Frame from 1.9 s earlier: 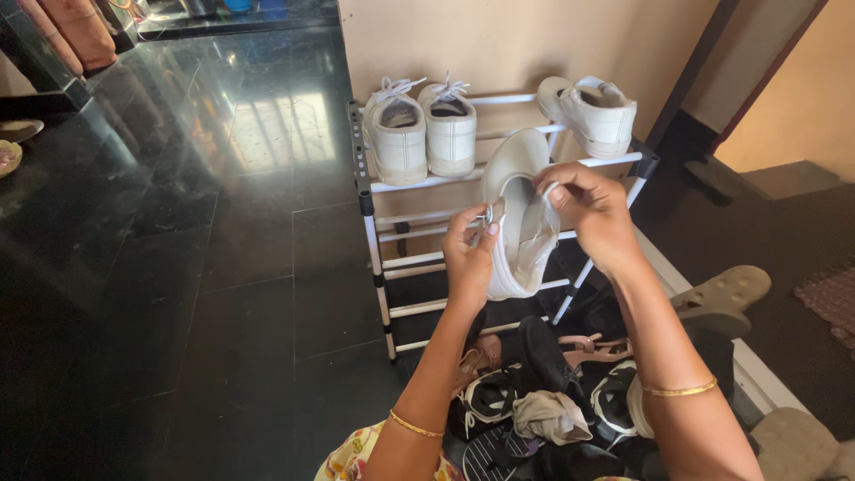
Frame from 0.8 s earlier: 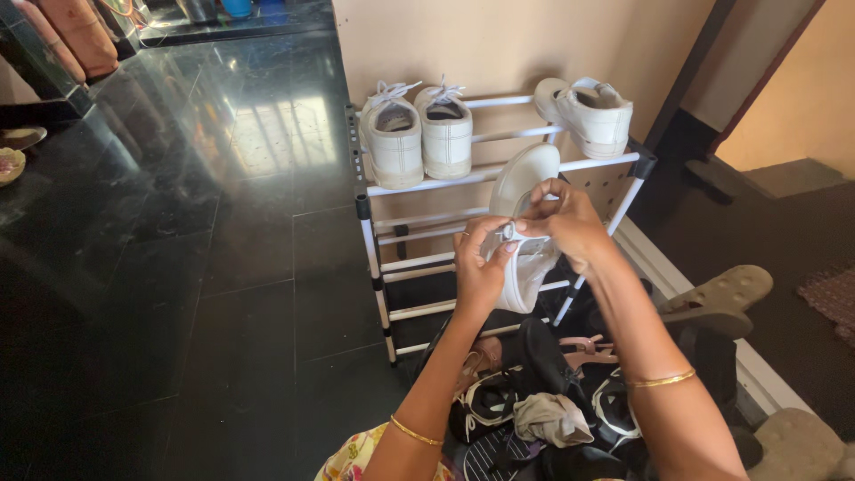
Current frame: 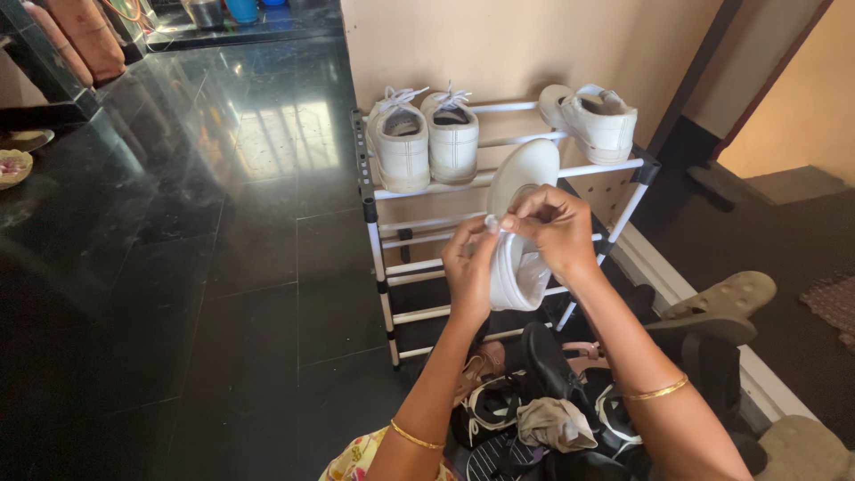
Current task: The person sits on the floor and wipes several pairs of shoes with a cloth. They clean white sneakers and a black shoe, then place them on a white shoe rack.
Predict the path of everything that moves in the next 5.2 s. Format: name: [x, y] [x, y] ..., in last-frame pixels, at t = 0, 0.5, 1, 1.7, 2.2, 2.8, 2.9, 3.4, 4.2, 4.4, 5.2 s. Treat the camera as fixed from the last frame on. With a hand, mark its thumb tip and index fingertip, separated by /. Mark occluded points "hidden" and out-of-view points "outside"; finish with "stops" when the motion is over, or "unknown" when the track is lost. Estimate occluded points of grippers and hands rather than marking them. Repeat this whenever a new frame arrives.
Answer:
white buckle-strap shoe: [520, 227] [501, 217] [508, 214] [500, 216] [504, 215] [507, 225] [512, 227] [591, 283] [557, 265] [556, 266] [542, 291]
left hand: [495, 230]/[497, 226] [463, 216]/[465, 218] [477, 216]/[477, 219] [462, 214]/[466, 218] [461, 217]/[465, 217] [475, 216]/[478, 220] [487, 218]/[489, 217] [562, 260]/[556, 234] [564, 249]/[548, 231] [565, 244]/[546, 231] [539, 260]/[551, 258]
right hand: [503, 222]/[520, 218] [534, 201]/[555, 190] [519, 220]/[508, 218] [491, 240]/[487, 200] [487, 235]/[482, 211] [494, 230]/[494, 205] [509, 231]/[502, 202] [588, 245]/[574, 232] [575, 206]/[577, 210] [571, 203]/[573, 209] [553, 248]/[552, 236]

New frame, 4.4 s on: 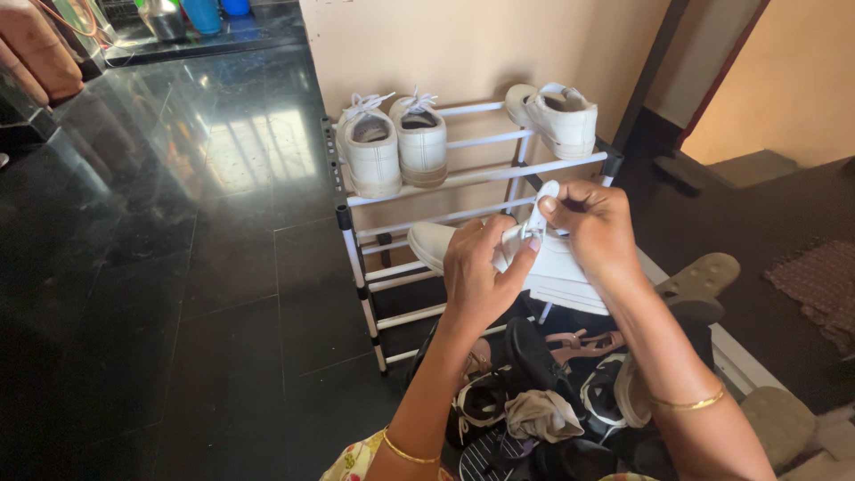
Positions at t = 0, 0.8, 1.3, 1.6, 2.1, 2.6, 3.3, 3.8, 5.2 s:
white buckle-strap shoe: [528, 265] [516, 290] [507, 292] [506, 293] [505, 293] [490, 284] [493, 280] [501, 281] [510, 289]
left hand: [534, 242]/[515, 231] [512, 259]/[524, 256] [503, 255]/[520, 241] [505, 256]/[516, 252] [516, 263]/[521, 252] [494, 252]/[501, 222] [496, 259]/[507, 226] [506, 262]/[507, 229] [517, 265]/[517, 241]
right hand: [538, 201]/[540, 207] [522, 247]/[520, 235] [515, 245]/[512, 234] [516, 235]/[517, 227] [507, 235]/[508, 225] [529, 253]/[502, 241] [513, 235]/[511, 222] [510, 240]/[509, 228] [521, 238]/[506, 217]

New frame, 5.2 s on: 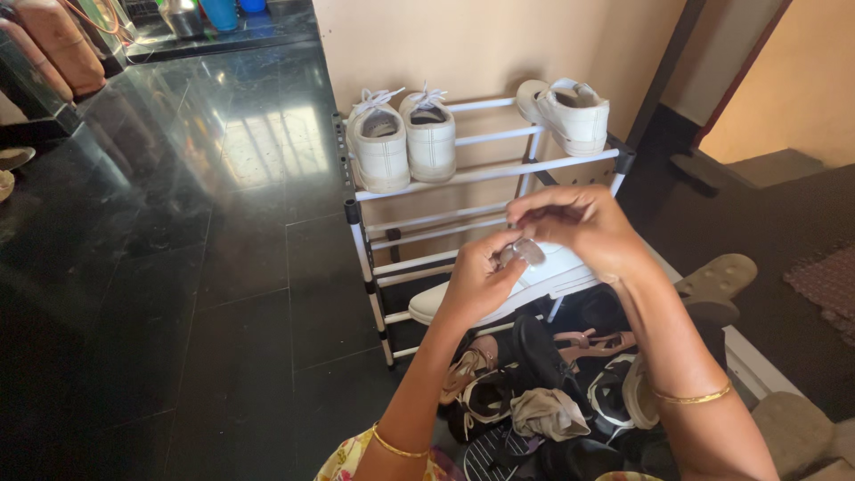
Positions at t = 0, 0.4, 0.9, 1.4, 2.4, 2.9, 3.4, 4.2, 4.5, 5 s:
left hand: [526, 259]/[526, 235] [521, 261]/[530, 240] [535, 241]/[532, 227] [535, 244]/[538, 233] [510, 238]/[519, 232] [515, 244]/[519, 227] [516, 263]/[524, 226] [516, 262]/[520, 225] stops
right hand: [531, 232]/[516, 210] [547, 284]/[513, 249] [533, 206]/[528, 208] [530, 217]/[529, 211] [528, 268]/[515, 249] [532, 273]/[520, 259] [535, 245]/[531, 234] [520, 241]/[521, 225] [517, 237]/[521, 223] [526, 245]/[520, 230]

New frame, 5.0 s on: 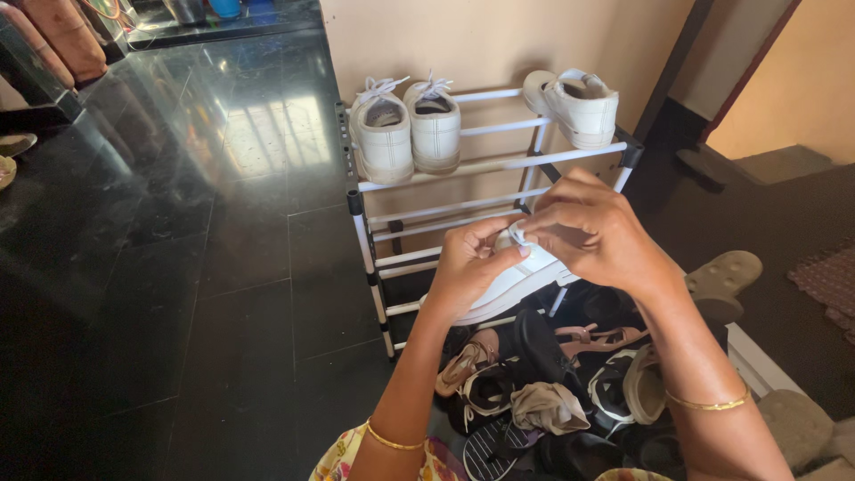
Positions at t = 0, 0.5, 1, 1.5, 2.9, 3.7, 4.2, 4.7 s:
white buckle-strap shoe: [510, 278] [503, 253] [486, 226] [477, 208] [480, 213] [527, 220] [513, 205] [505, 205]
crumpled off-white cloth: [546, 408] [546, 408] [546, 408] [546, 408] [549, 339] [581, 231] [585, 282] [601, 310]
left hand: [524, 253]/[525, 221] [511, 246]/[505, 200] [504, 254]/[499, 222] [451, 211]/[464, 194] [501, 244]/[504, 222] [559, 279]/[559, 242] [568, 265]/[557, 233] [565, 255]/[543, 224]
right hand: [530, 241]/[525, 225] [558, 237]/[537, 197] [564, 252]/[567, 227] [564, 256]/[557, 247] [565, 319]/[573, 311] [599, 259]/[583, 236] [599, 262]/[602, 236] [591, 264]/[597, 249]

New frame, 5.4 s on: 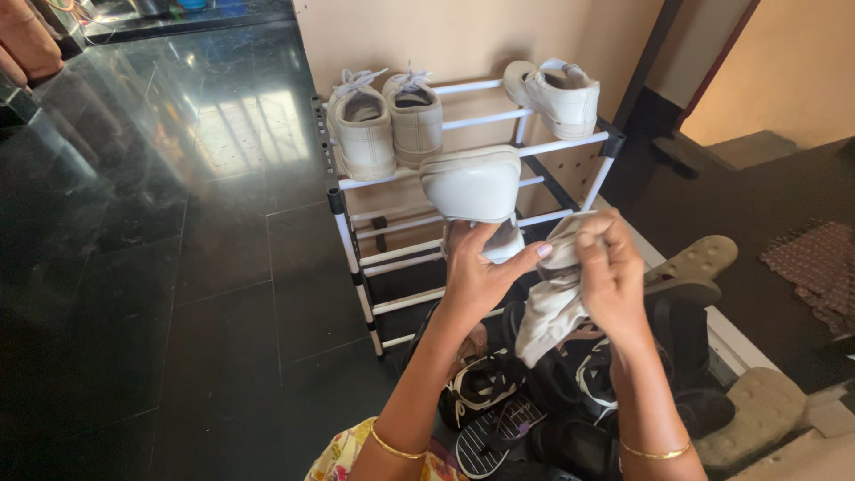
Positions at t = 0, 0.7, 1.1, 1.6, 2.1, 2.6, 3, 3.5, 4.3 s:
white buckle-strap shoe: [476, 200] [469, 199] [517, 235] [534, 228] [462, 195] [425, 190] [470, 196] [539, 113] [495, 96]
crumpled off-white cloth: [558, 283] [593, 256] [624, 249] [596, 218] [521, 249] [521, 280] [522, 297] [547, 251] [510, 172]
left hand: [546, 250]/[515, 207] [526, 239]/[517, 218] [545, 284]/[542, 267] [544, 303]/[548, 261] [484, 265]/[482, 189] [435, 228]/[411, 167] [503, 243]/[501, 200] [481, 223]/[487, 199] [452, 228]/[455, 212]
right hand: [581, 235]/[577, 244] [574, 234]/[624, 206] [608, 241]/[672, 229] [575, 235]/[598, 203] [534, 276]/[519, 251] [498, 282]/[500, 265] [523, 266]/[535, 253] [556, 195]/[579, 187] [492, 117]/[521, 105]

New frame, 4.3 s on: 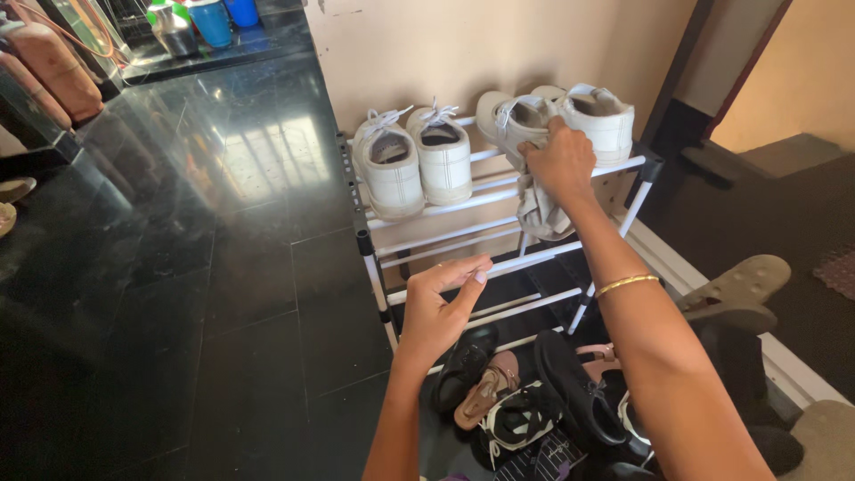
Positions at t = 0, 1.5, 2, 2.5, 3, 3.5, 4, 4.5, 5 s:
white buckle-strap shoe: [521, 127] [527, 143] stops
white buckle-strap shoe: [593, 120] [592, 122] [587, 125] [594, 142] stops
crumpled off-white cloth: [541, 207] [635, 223] [617, 209] [612, 237] [729, 361] [673, 460] [659, 429] [660, 418] [651, 426]
left hand: [484, 274]/[486, 255] [494, 281]/[496, 262] [500, 282]/[501, 264] [507, 285]/[511, 268] [560, 313]/[563, 298] [552, 343]/[554, 329] [542, 343]/[546, 330] [545, 347]/[548, 333] [515, 327]/[515, 314]
right hand: [519, 149]/[548, 136] [608, 169]/[624, 110] [598, 152]/[617, 122] [612, 191]/[621, 174] [711, 309]/[728, 303] [645, 412]/[684, 389] [674, 374]/[678, 387] [681, 368]/[686, 374] [647, 370]/[655, 369]

